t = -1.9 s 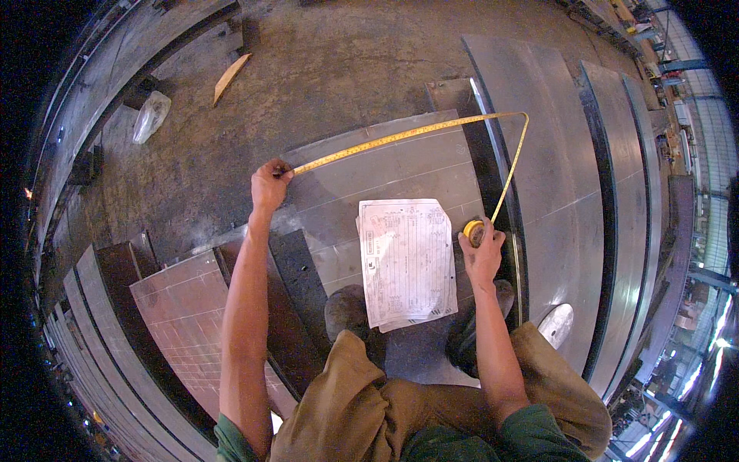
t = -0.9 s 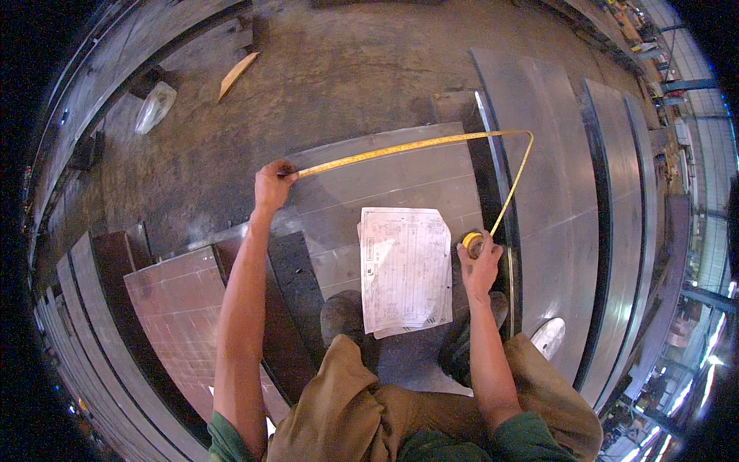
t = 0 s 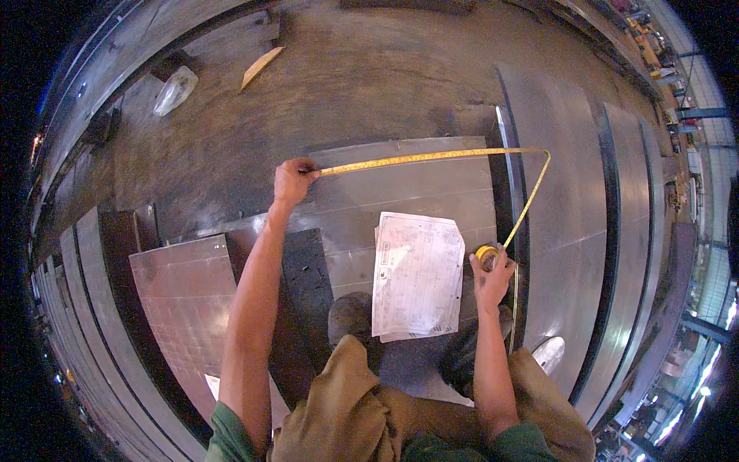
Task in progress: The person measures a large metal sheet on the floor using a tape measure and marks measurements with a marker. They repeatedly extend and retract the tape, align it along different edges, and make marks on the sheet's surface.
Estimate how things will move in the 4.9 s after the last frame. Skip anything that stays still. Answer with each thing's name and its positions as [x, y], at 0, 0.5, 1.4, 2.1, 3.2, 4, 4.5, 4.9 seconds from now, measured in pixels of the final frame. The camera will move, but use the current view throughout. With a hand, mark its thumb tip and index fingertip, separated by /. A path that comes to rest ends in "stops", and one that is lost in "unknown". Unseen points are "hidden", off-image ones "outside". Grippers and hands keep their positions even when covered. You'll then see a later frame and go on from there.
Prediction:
yellow tape measure: [486, 255] [488, 256] [486, 255] [483, 257] [509, 237] [482, 259] [484, 255] [485, 254]
white chalk marker: hidden hidden hidden hidden [489, 236] [509, 227] [498, 260] [497, 260]
right hand: [473, 257]/[501, 245] [477, 253]/[504, 243] [480, 254]/[503, 248] [493, 250]/[512, 248] [478, 232]/[488, 225] [495, 223]/[506, 217] [473, 260]/[500, 246] [473, 259]/[500, 248]

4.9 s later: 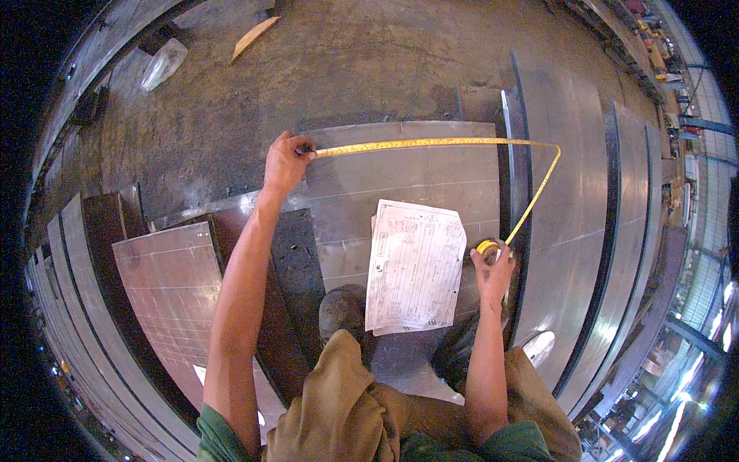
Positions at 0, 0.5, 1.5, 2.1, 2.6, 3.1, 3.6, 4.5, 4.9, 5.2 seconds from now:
right hand: [473, 252]/[502, 242] [473, 253]/[501, 242] [475, 252]/[502, 241] [476, 251]/[503, 241] [476, 252]/[503, 242] [493, 245]/[520, 244] [497, 243]/[512, 238] [482, 255]/[505, 244] stops

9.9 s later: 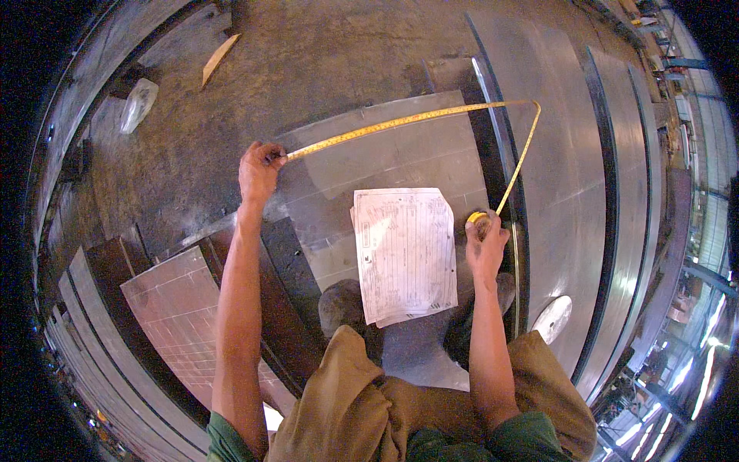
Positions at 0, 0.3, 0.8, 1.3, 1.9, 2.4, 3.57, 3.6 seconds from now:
yellow tape measure: [478, 222] [478, 221] [475, 224] [475, 224] [494, 199] [449, 215] [430, 208] [431, 208]
white chalk marker: hidden hidden hidden hidden [481, 203] [339, 159] [315, 159] [315, 159]
right hand: [468, 225]/[491, 209] [470, 224]/[491, 210] [471, 224]/[490, 209] [474, 224]/[492, 210] [472, 211]/[482, 201] [341, 166]/[345, 160] [317, 160]/[322, 156] [317, 160]/[322, 156]

